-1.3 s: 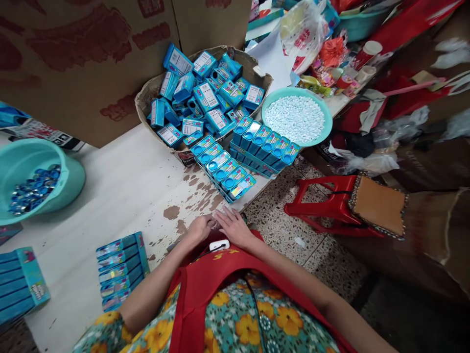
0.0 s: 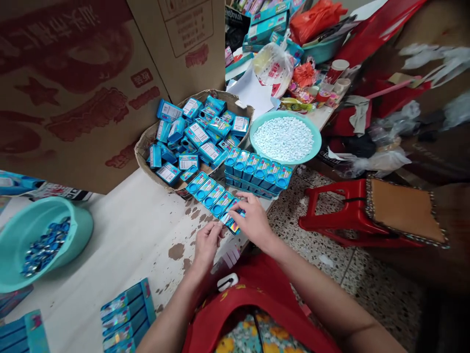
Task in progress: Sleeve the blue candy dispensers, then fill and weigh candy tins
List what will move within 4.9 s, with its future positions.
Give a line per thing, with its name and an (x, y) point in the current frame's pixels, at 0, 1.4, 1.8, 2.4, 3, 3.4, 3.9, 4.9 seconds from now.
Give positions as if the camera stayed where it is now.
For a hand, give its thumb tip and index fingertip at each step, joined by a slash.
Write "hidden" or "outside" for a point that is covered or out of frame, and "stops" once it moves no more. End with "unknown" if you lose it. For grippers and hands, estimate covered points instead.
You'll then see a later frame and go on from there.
holographic sticker sheet: (228, 257) (213, 266) (218, 262) (215, 266) (215, 266) (211, 269) (208, 268) (198, 275)
holographic sticker strip: (232, 221) (246, 220) (246, 220) hidden hidden hidden hidden hidden
holographic sticker strip: hidden hidden hidden (219, 217) (223, 206) stops
left hand: (223, 223)/(225, 233) (212, 260)/(213, 268) (211, 256)/(213, 258) (212, 226)/(211, 217) (218, 236)/(215, 234) (210, 264)/(211, 271) (209, 262)/(210, 267) (195, 243)/(195, 238)
right hand: (234, 212)/(233, 213) (229, 265)/(217, 259) (226, 259)/(228, 262) (225, 213)/(226, 214) (240, 207)/(234, 200) (219, 266)/(210, 256) (219, 267)/(210, 255) (213, 257)/(216, 258)

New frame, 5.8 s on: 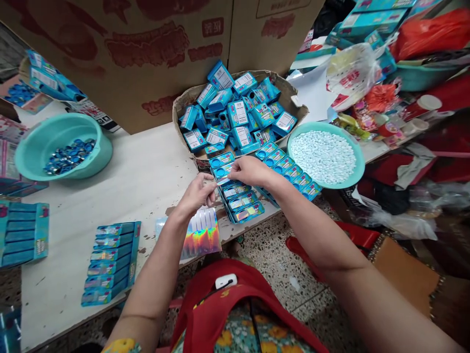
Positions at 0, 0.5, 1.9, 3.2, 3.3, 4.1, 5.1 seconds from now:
holographic sticker sheet: (192, 234) (192, 234) (189, 245) (192, 238) (192, 238) (190, 238) (188, 239)
holographic sticker strip: (222, 181) (230, 180) (236, 179) hidden hidden hidden hidden
left hand: (219, 184)/(216, 182) (224, 188)/(219, 186) (185, 219)/(187, 220) (212, 179)/(208, 175) (206, 183)/(202, 179) (174, 224)/(179, 221) (207, 163)/(207, 159)
right hand: (229, 176)/(237, 178) (233, 175)/(240, 167) (193, 232)/(191, 218) (232, 165)/(238, 160) (236, 163)/(239, 158) (186, 242)/(183, 226) (221, 157)/(224, 158)

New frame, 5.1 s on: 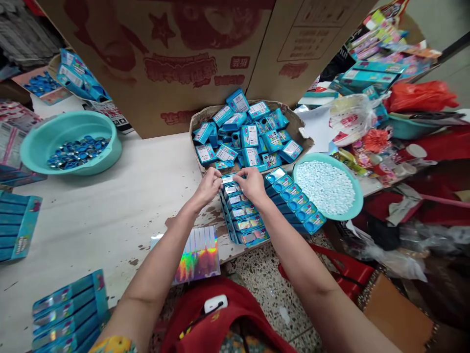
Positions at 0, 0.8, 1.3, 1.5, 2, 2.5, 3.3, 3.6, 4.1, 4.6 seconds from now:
holographic sticker sheet: (191, 255) (191, 255) (191, 255) (182, 261) (184, 264) (188, 258) (189, 251) stops
tray of six blue candy dispensers: (243, 208) (245, 211) (95, 276) stops
holographic sticker strip: hidden hidden hidden hidden hidden (176, 242) (230, 249) (243, 240) stops
left hand: (222, 179)/(222, 176) (235, 206)/(224, 193) (83, 266)/(90, 257) (101, 262)/(86, 252) (170, 238)/(171, 244) (174, 236)/(176, 240) (228, 252)/(224, 263) (237, 242)/(237, 240) (228, 234)/(226, 232) (167, 242)/(167, 239)
right hand: (236, 175)/(238, 176) (254, 206)/(240, 204) (97, 289)/(110, 256) (158, 255)/(164, 235) (178, 248)/(179, 232) (180, 248)/(177, 248) (235, 245)/(235, 241) (248, 238)/(248, 237) (252, 233)/(258, 228) (192, 250)/(190, 239)

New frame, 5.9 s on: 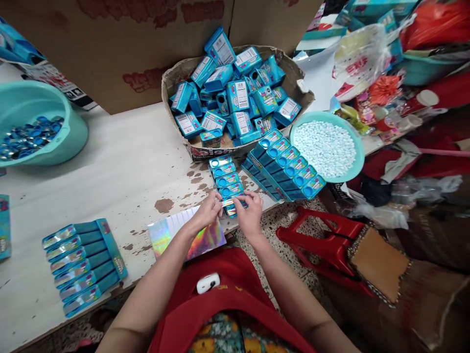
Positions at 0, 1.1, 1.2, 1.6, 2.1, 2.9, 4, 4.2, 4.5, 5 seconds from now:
holographic sticker strip: hidden (157, 238) (157, 237) (178, 231) (224, 194) hidden hidden hidden hidden hidden
holographic sticker strip: hidden hidden hidden hidden hidden hidden hidden (166, 230) (202, 202) (225, 180)
left hand: (224, 203)/(223, 201) (155, 231)/(159, 230) (155, 230)/(159, 229) (172, 226)/(171, 213) (217, 195)/(215, 205) (201, 208)/(199, 207) (151, 224)/(155, 218) (159, 221)/(156, 208) (199, 205)/(201, 202) (217, 186)/(216, 181)
right hand: (236, 199)/(237, 199) (163, 244)/(158, 227) (168, 246)/(162, 233) (185, 227)/(186, 230) (231, 192)/(231, 193) (232, 190)/(235, 181) (163, 233)/(162, 236) (172, 225)/(172, 228) (209, 200)/(210, 201) (230, 178)/(235, 172)

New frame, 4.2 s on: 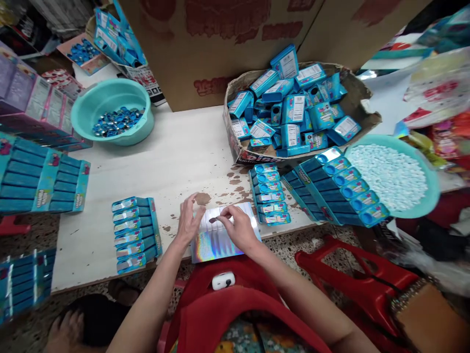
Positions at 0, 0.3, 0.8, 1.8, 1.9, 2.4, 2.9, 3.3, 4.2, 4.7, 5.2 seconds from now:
holographic sticker sheet: (223, 233) (224, 229) (224, 229) (224, 228) (223, 228) (215, 229) (215, 229) (218, 226) (209, 231) (232, 253) (267, 299)
holographic sticker strip: (214, 220) (249, 202) (268, 187) hidden hidden hidden hidden hidden hidden hidden hidden
holographic sticker strip: hidden hidden hidden hidden hidden (236, 199) (264, 178) hidden hidden hidden hidden
left hand: (205, 210)/(203, 198) (247, 204)/(247, 202) (259, 190)/(258, 186) (187, 216)/(190, 217) (186, 216)/(189, 216) (235, 205)/(234, 209) (257, 180)/(257, 178) (217, 211)/(212, 202) (205, 213)/(203, 215) (221, 237)/(217, 240) (270, 302)/(265, 277)
right hand: (220, 216)/(220, 219) (257, 201)/(257, 202) (274, 185)/(281, 181) (192, 235)/(189, 219) (194, 234)/(191, 226) (244, 202)/(243, 202) (271, 175)/(276, 172) (255, 217)/(253, 208) (238, 241)/(242, 223) (255, 269)/(254, 251) (280, 307)/(267, 293)

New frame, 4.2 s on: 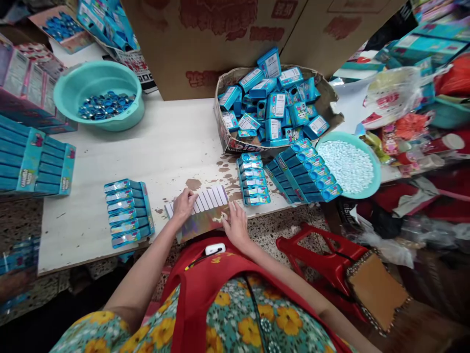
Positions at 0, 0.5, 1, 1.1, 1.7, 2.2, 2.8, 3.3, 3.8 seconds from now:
holographic sticker sheet: (200, 212) (220, 229) (248, 261) (245, 273) (224, 264) (207, 237) (208, 219) (211, 219) (218, 218)
left hand: (196, 195)/(194, 198) (210, 215)/(207, 218) (250, 262)/(247, 245) (246, 261)/(244, 254) (202, 263)/(201, 260) (177, 232)/(178, 231) (224, 205)/(223, 206) (224, 202)/(221, 208) (232, 190)/(234, 187)
right hand: (225, 218)/(229, 203) (239, 239)/(239, 226) (257, 263)/(248, 256) (256, 265)/(250, 259) (243, 250)/(239, 247) (231, 220)/(232, 222) (232, 202)/(230, 199) (230, 215)/(225, 204) (249, 193)/(248, 196)

